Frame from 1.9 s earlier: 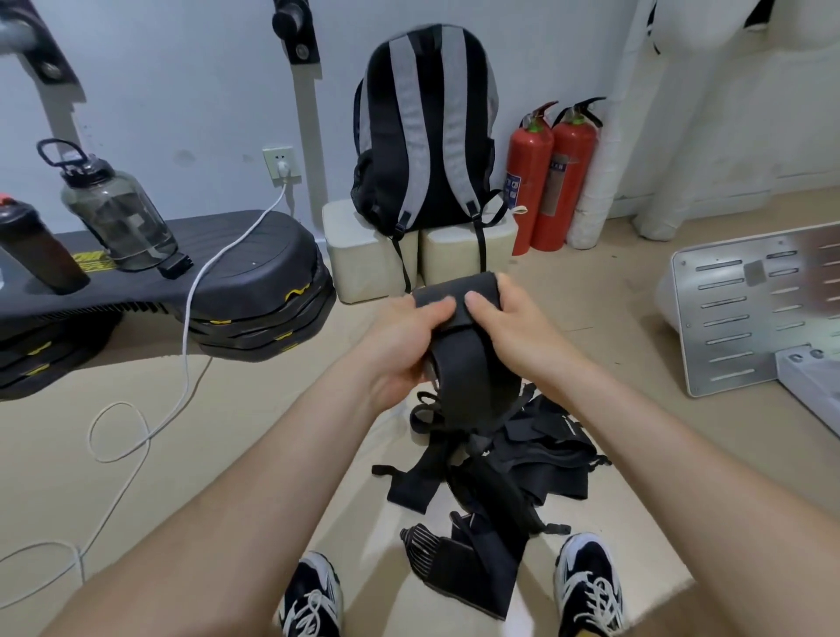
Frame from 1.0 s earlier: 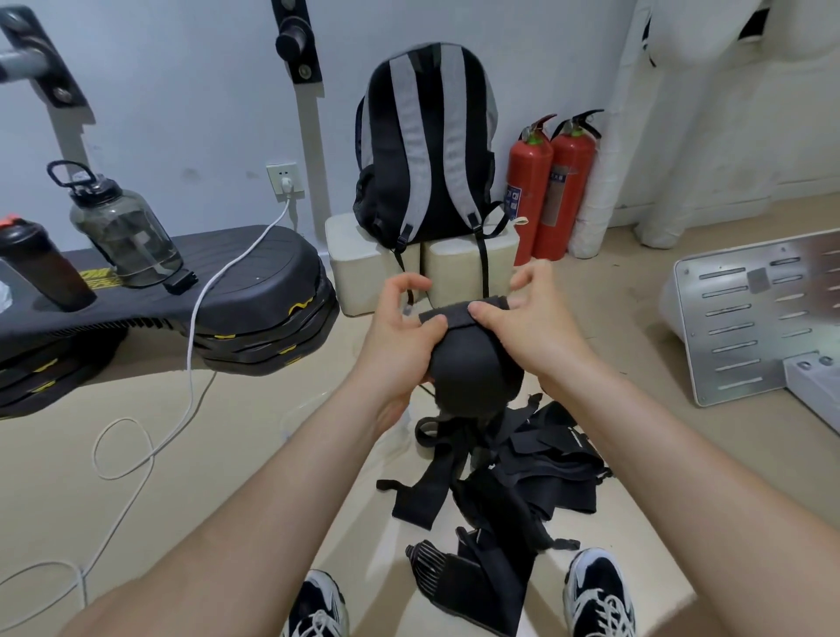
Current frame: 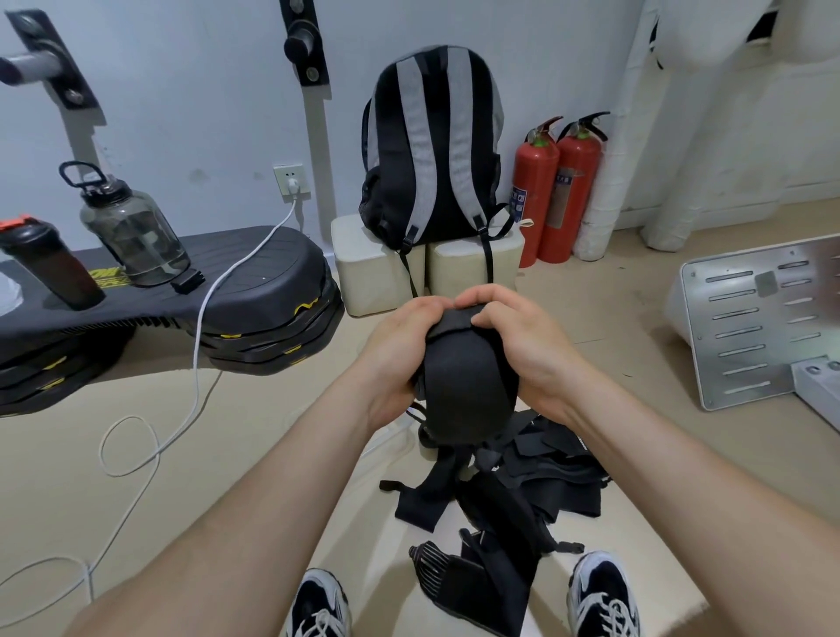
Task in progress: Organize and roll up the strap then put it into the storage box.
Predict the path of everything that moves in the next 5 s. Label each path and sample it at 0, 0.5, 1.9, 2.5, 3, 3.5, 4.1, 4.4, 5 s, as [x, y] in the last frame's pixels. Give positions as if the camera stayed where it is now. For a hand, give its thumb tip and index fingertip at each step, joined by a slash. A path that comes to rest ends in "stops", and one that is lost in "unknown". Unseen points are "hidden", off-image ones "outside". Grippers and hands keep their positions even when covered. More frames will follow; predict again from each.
black wrist wrap with yellow XUEYING logo: [466, 370] [475, 359] [488, 334] [481, 309] [482, 314] [485, 305] [479, 323] [478, 316] [474, 314]
left hand: [438, 309]/[461, 311] [458, 316]/[464, 302] [463, 357]/[448, 342] [456, 350]/[457, 332] [313, 231]/[316, 215] [451, 323]/[456, 297] [448, 346]/[448, 343] [449, 357]/[428, 339] [458, 332]/[458, 316]
right hand: [473, 317]/[449, 306] [480, 309]/[476, 281] [479, 305]/[485, 254] [463, 349]/[476, 236] [478, 326]/[489, 238] [474, 322]/[481, 238] [480, 327]/[479, 240] [467, 350]/[471, 246] [470, 329]/[478, 247]

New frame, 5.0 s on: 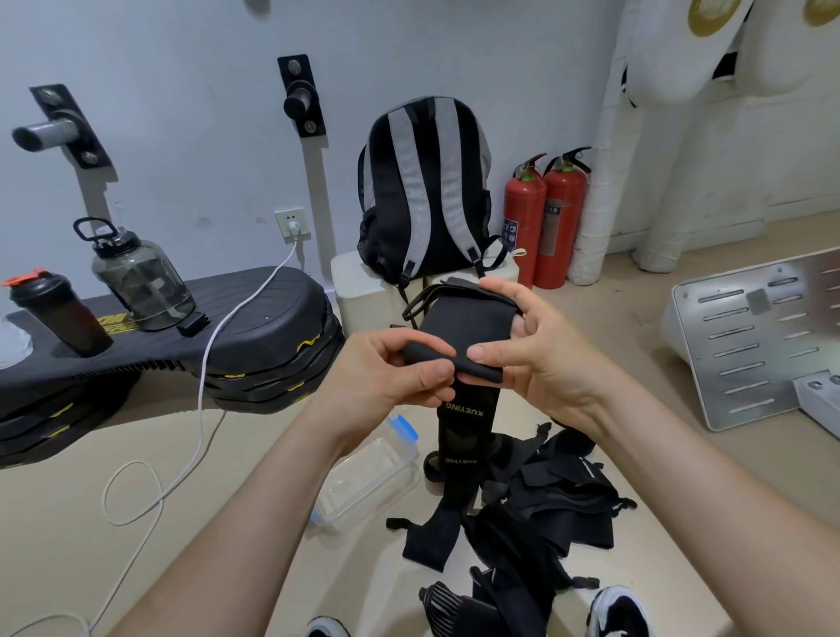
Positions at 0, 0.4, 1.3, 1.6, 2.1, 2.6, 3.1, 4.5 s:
black wrist wrap with yellow XUEYING logo: [466, 352] [465, 345] [466, 358] [470, 358] [461, 356] [456, 359] [449, 362] [470, 370]
left hand: [451, 370]/[451, 354] [447, 344]/[435, 356] [454, 349]/[452, 347] [450, 335]/[442, 348] [442, 373]/[446, 334] [433, 323]/[431, 332] [426, 315]/[424, 352] [443, 370]/[441, 357]
right hand: [463, 366]/[467, 287] [455, 366]/[463, 290] [461, 346]/[469, 294] [453, 346]/[467, 299] [461, 335]/[471, 297] [482, 295]/[458, 314] [452, 329]/[443, 321] [469, 342]/[454, 324]

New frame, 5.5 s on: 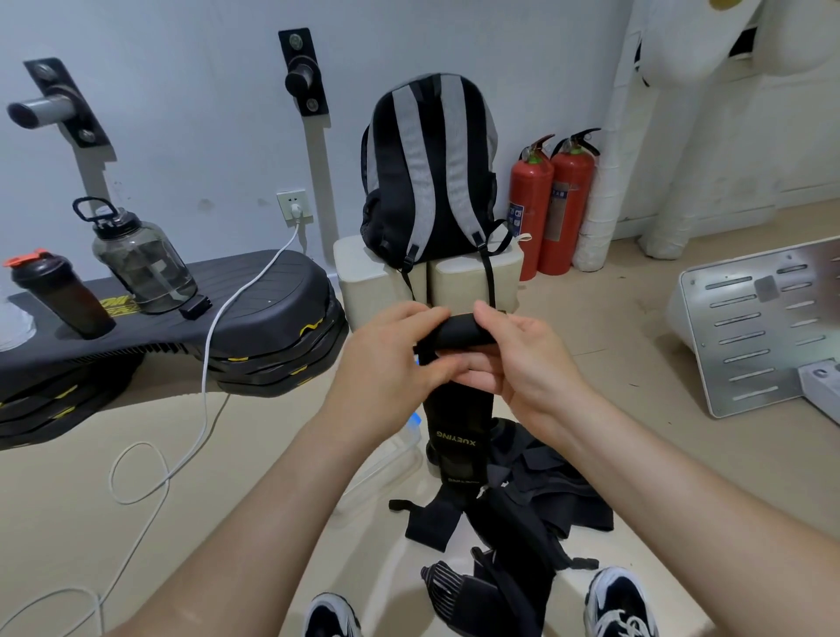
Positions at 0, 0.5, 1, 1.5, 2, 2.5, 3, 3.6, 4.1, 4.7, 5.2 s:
black wrist wrap with yellow XUEYING logo: [457, 357] [458, 369] [447, 366] [462, 383] [443, 370] [424, 371] [426, 373] [454, 376] [459, 368] [454, 354] [455, 350]
left hand: [460, 346]/[456, 317] [410, 329]/[436, 324] [398, 315]/[411, 351] [446, 359]/[457, 293] [444, 337]/[458, 306] [450, 324]/[421, 313] [440, 348]/[405, 351] [476, 398]/[433, 372] [453, 366]/[442, 342] [436, 322]/[429, 338] [444, 322]/[447, 336]
right hand: [471, 306]/[444, 327] [446, 338]/[448, 350] [447, 320]/[455, 313] [445, 315]/[438, 343] [444, 347]/[431, 336] [433, 355]/[410, 349] [422, 355]/[425, 365] [439, 314]/[433, 368] [465, 326]/[444, 329] [469, 320]/[440, 313] [470, 324]/[444, 292]

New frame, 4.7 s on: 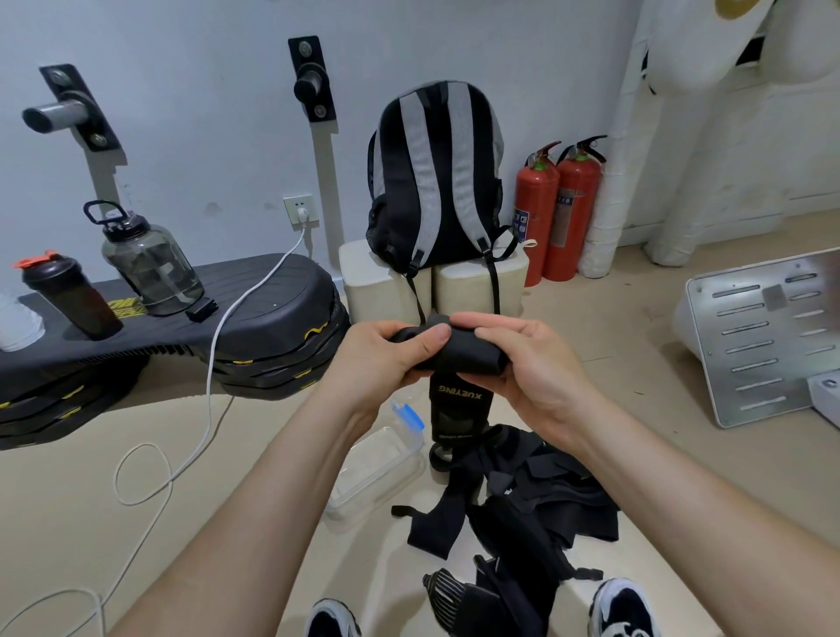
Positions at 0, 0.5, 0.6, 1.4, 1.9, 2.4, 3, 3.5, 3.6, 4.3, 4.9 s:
black wrist wrap with yellow XUEYING logo: [459, 361] [461, 357] [466, 352] [464, 368] [465, 353] [475, 356] [472, 371] [466, 345] [466, 343] [466, 344] [514, 342]
left hand: [442, 329]/[434, 345] [450, 329]/[452, 343] [450, 328]/[452, 339] [482, 360]/[483, 349] [480, 358]/[470, 336] [488, 343]/[467, 337] [469, 339]/[467, 362] [476, 362]/[475, 331] [474, 358]/[472, 330] [489, 370]/[480, 347] [439, 351]/[439, 310]
right hand: [474, 327]/[446, 320] [475, 331]/[450, 298] [480, 332]/[458, 292] [476, 324]/[455, 310] [483, 325]/[465, 301] [490, 328]/[475, 295] [451, 351]/[440, 330] [458, 337]/[447, 310] [459, 337]/[451, 301] [472, 320]/[450, 303] [524, 308]/[493, 265]

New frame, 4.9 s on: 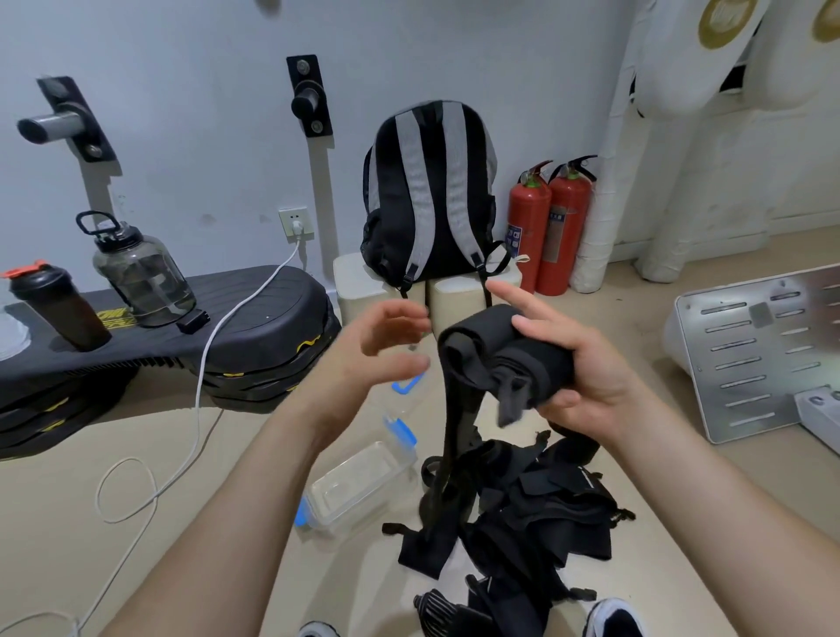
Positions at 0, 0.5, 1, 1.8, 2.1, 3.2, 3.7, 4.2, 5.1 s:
black wrist wrap with yellow XUEYING logo: [505, 361] [507, 490] [487, 412] [465, 414] [460, 402] [497, 342] [506, 371] [492, 346] [462, 391]
left hand: [431, 370]/[431, 328] [512, 478]/[475, 467] [490, 401]/[486, 384] [459, 361]/[469, 375] [462, 351]/[480, 370] [481, 413]/[456, 407] [490, 439]/[477, 458] [468, 382]/[440, 315] [464, 350]/[466, 340]
right hand: [516, 328]/[485, 284] [488, 471]/[447, 348] [467, 360]/[479, 355] [452, 377]/[446, 315] [464, 394]/[448, 341] [500, 330]/[503, 314] [531, 332]/[532, 293] [490, 350]/[478, 309] [466, 367]/[451, 349]

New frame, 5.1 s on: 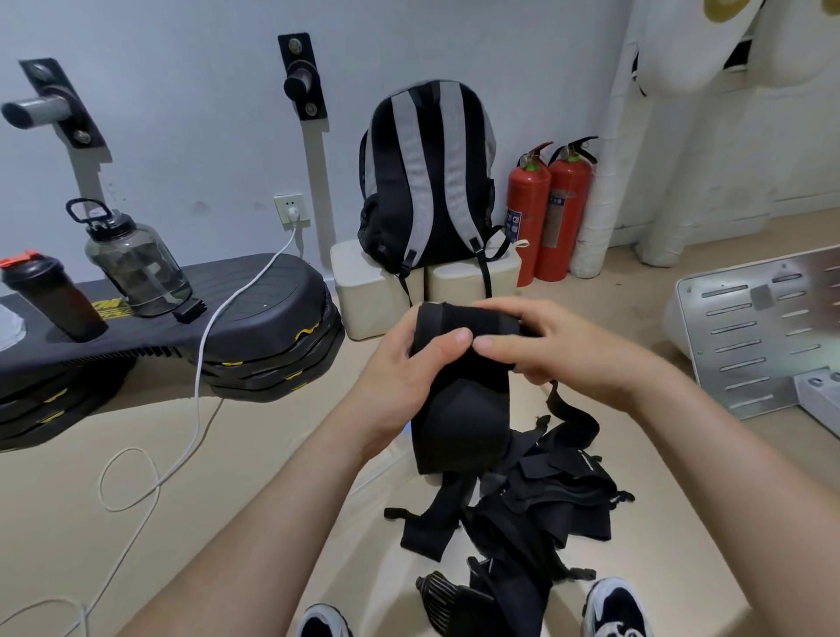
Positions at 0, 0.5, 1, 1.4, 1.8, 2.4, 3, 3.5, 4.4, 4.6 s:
black wrist wrap with yellow XUEYING logo: [463, 374] [468, 387] [471, 391] [466, 400] [465, 382] [455, 356] [451, 351] [463, 341] [451, 335] [449, 333]
left hand: [465, 332]/[467, 322] [461, 318]/[466, 328] [468, 325]/[482, 340] [480, 347]/[466, 334] [483, 359]/[468, 323] [448, 320]/[447, 298] [443, 344]/[430, 287] [435, 306]/[468, 293] [440, 347]/[435, 288] [438, 352]/[444, 283]
right hand: [467, 349]/[451, 331] [468, 367]/[460, 341] [475, 362]/[470, 340] [475, 363]/[462, 337] [479, 344]/[459, 340] [493, 298]/[468, 323] [446, 363]/[439, 365] [458, 330]/[447, 346] [457, 367]/[455, 360] [448, 372]/[447, 371]

